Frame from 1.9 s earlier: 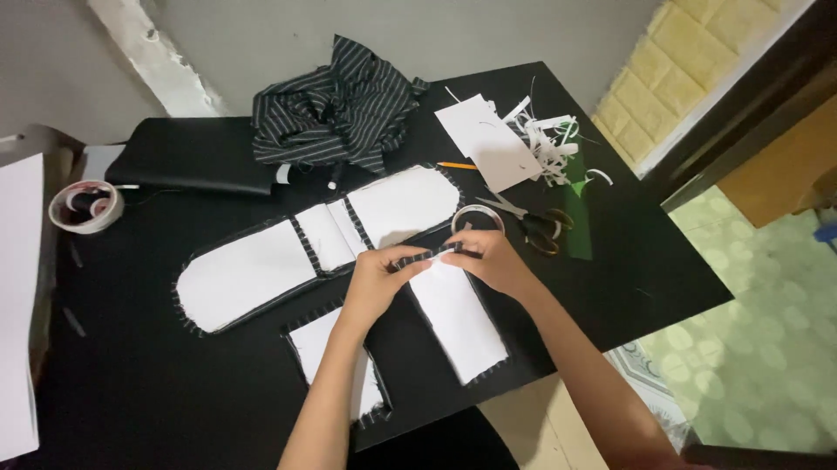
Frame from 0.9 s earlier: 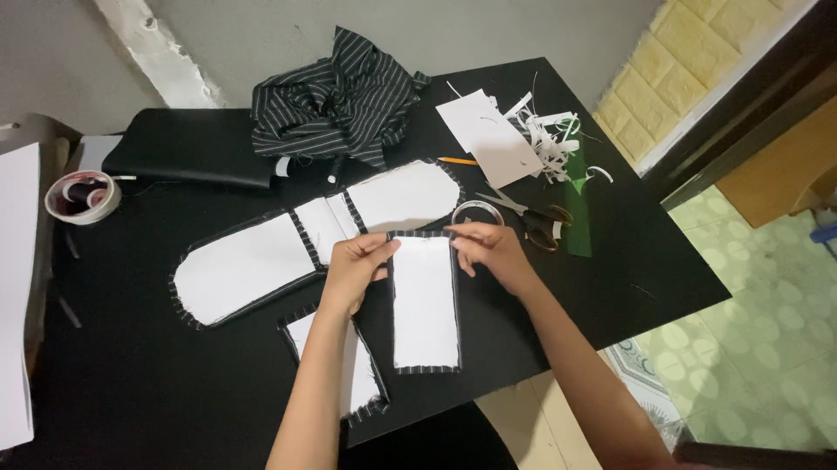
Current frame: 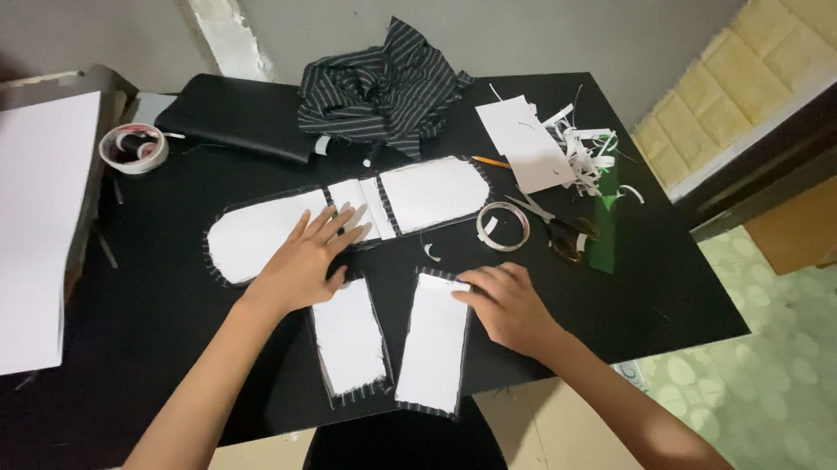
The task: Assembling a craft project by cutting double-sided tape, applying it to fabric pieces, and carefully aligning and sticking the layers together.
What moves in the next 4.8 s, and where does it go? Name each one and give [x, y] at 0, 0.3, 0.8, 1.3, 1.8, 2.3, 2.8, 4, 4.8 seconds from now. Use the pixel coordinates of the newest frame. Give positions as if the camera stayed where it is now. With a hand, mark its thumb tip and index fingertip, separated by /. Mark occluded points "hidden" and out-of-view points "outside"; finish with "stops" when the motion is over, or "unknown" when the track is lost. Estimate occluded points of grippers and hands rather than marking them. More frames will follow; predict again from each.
long rectangular fabric-backed white panel: [434, 343] [443, 358] [416, 277] [417, 238] [433, 237] [413, 222] [411, 233] [415, 304] [416, 311]
long rounded fabric-backed white base piece: [358, 213] [358, 213] [359, 205] [364, 213] [381, 211] [379, 212] [381, 212] stops
left hand: [343, 273]/[361, 232] [324, 265]/[351, 220] [340, 233]/[345, 221] [345, 246]/[351, 236] [364, 253]/[370, 239] [363, 258]/[367, 248] [363, 256]/[362, 253] [386, 265]/[376, 245] [395, 262]/[389, 244]
right hand: [471, 299]/[455, 293] [466, 386]/[443, 378] [449, 278]/[454, 281] [425, 240]/[418, 233] [421, 236]/[422, 234] [420, 237]/[419, 230] [411, 245]/[412, 238] [425, 242]/[412, 236] [423, 253]/[400, 245]

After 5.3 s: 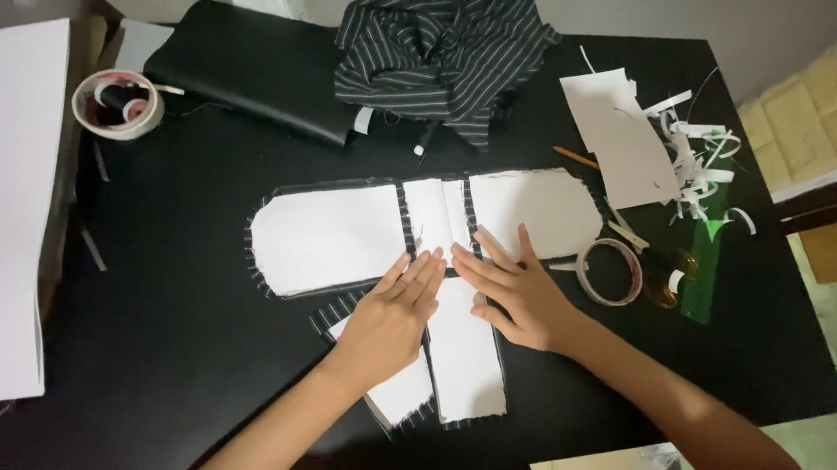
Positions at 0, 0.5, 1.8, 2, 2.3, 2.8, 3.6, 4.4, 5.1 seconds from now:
long rectangular fabric-backed white panel: [466, 350] [465, 351] [465, 351] [465, 351] [465, 351] [465, 351] [494, 368] outside [56, 254]
long rounded fabric-backed white base piece: [434, 225] [434, 225] [434, 225] [434, 225] [434, 225] [435, 224] [393, 174] outside [132, 407]
black thread spool: [425, 138] [425, 138] [425, 138] [425, 138] [425, 138] [425, 138] hidden hidden [570, 117]
left hand: [433, 305]/[443, 269] [440, 298]/[443, 276] [449, 330]/[453, 303] [445, 326]/[454, 305] [438, 329]/[461, 307] [456, 233]/[447, 166] [431, 134]/[422, 30] outside [119, 457]/[125, 402]
right hand: [473, 307]/[450, 266] [505, 297]/[489, 255] [448, 318]/[450, 288] [465, 292]/[454, 277] [471, 313]/[449, 281] [607, 269]/[568, 248] [620, 280]/[576, 260] [455, 259]/[411, 238] [554, 124]/[576, 124]

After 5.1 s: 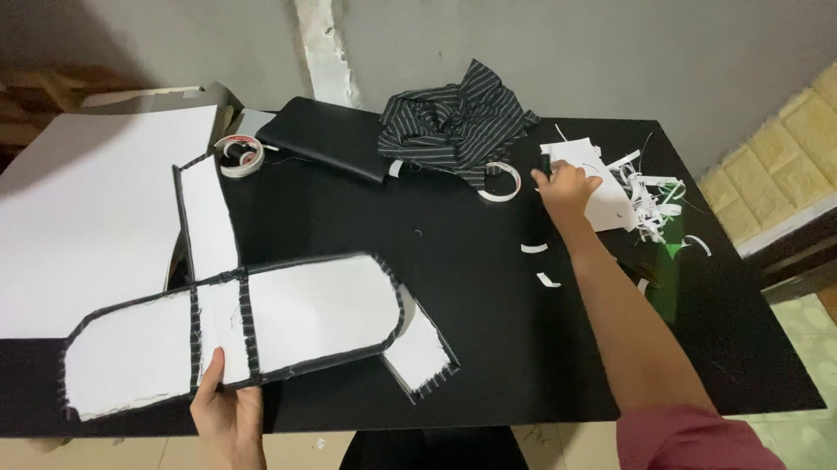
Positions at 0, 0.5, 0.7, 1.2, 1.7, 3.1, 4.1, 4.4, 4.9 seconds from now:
long rectangular fabric-backed white panel: [208, 215] [216, 239] [224, 236] [278, 199] stops
long rounded fabric-backed white base piece: [222, 332] [228, 328] [248, 316] [320, 258] stops
short rectangular fabric-backed white panel: [415, 350] [415, 350] [423, 350] [463, 361] [457, 348] [456, 333] stops
thin roll of double-sided tape: [498, 181] [498, 181] [498, 181] [498, 181] [498, 181] [473, 222] [464, 231] [461, 236] [463, 227]
black thread spool: [545, 166] [522, 181] stops
left hand: [216, 353]/[219, 327] [215, 342]/[228, 326] [240, 326]/[243, 313] [403, 317]/[382, 282] [420, 288]/[423, 276] [499, 275]/[485, 245] [464, 249]/[467, 245] [426, 234]/[440, 246] [420, 224]/[416, 214]
right hand: [533, 170]/[552, 172] [417, 398]/[416, 332] [443, 428]/[431, 384] [488, 388]/[477, 367] [468, 352]/[460, 345] [498, 223]/[488, 219] [486, 231]/[489, 225] [520, 221]/[517, 210] [469, 254]/[471, 244]

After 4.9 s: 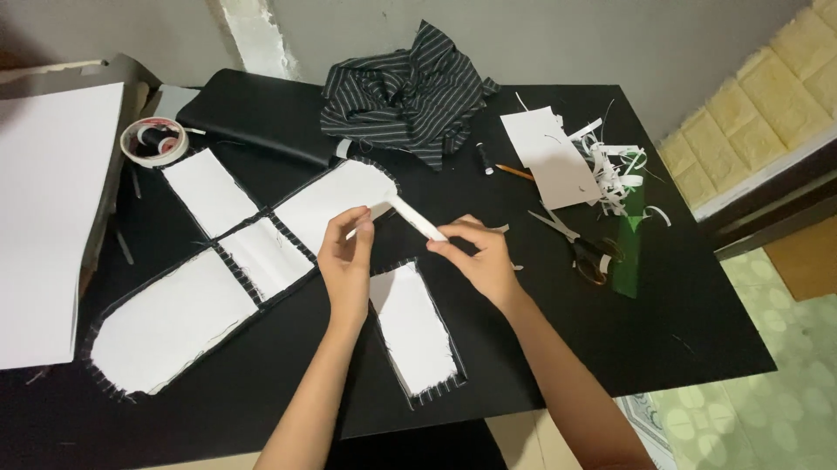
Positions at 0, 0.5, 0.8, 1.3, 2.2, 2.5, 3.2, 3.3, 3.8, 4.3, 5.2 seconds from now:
thin roll of double-sided tape: [417, 219] [425, 241] [436, 238] [444, 243] [461, 250] [463, 247] [453, 246] [453, 247] [480, 224] [481, 229] [473, 244]
scissors with dark handles: [579, 245] [579, 245] [582, 246] [596, 265] [515, 249] [513, 248] [506, 245] [506, 245] [514, 243] [525, 250] [565, 262]
longer cut strip of white tape: hidden hidden hidden hidden hidden hidden [455, 161] [460, 158] [414, 155] [433, 151] [445, 202]
small cut piece of white tape: hidden hidden hidden hidden hidden hidden hidden hidden [447, 196] [465, 212] [509, 251]
left hand: [369, 219]/[365, 207] [419, 206]/[418, 203] [446, 205]/[450, 200] [456, 182]/[458, 205] [481, 193]/[479, 217] [486, 194]/[484, 218] [462, 215]/[447, 160] [462, 214]/[453, 157] [465, 225]/[408, 162] [486, 233]/[431, 164] [453, 270]/[435, 211]
right hand: [427, 247]/[429, 236] [486, 240]/[489, 224] [598, 271]/[621, 254] [604, 292]/[612, 269] [523, 276]/[542, 264] [527, 272]/[548, 262] [512, 276]/[536, 252] [511, 276]/[536, 254] [508, 271]/[542, 266] [514, 282]/[544, 279] [545, 269]/[547, 255]

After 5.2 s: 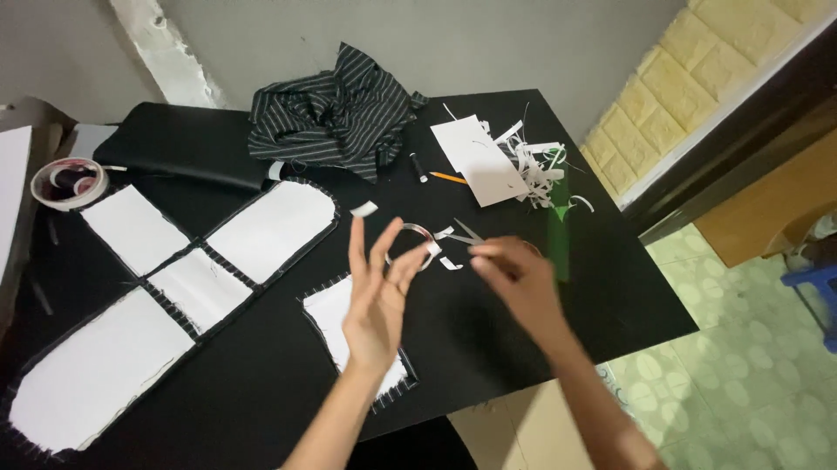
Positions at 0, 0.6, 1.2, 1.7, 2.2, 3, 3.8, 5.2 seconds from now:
short rectangular fabric-backed white panel: [354, 338] [354, 338] [354, 338] [354, 338] [354, 338] [380, 310] [385, 316] [386, 317]
longer cut strip of white tape: [364, 209] [322, 253] [385, 269] [445, 343] [435, 304] [347, 263] stops
small cut piece of white tape: [433, 248] [649, 349] [634, 357] [628, 354] stops
left hand: [376, 271]/[358, 219] [376, 315]/[312, 261] [383, 323]/[376, 278] [403, 385]/[431, 349] [307, 321]/[290, 295] [334, 271]/[339, 262] [334, 273]/[346, 265] [332, 271]/[346, 264]
right hand: [472, 262]/[473, 249] [649, 354]/[647, 354] [629, 358]/[627, 371] [458, 349]/[454, 333] [448, 313]/[449, 306] [364, 266]/[360, 260] [372, 263]/[365, 264] [370, 263]/[365, 263]

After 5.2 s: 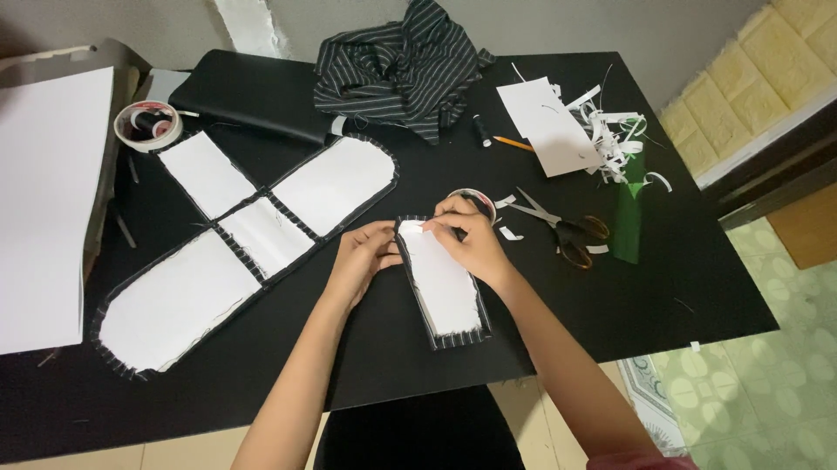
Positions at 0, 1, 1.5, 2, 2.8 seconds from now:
right hand: [432, 226]/[426, 226] [440, 221]/[450, 181] [438, 222]/[450, 181] [448, 211]/[444, 202] [445, 232]/[428, 231]

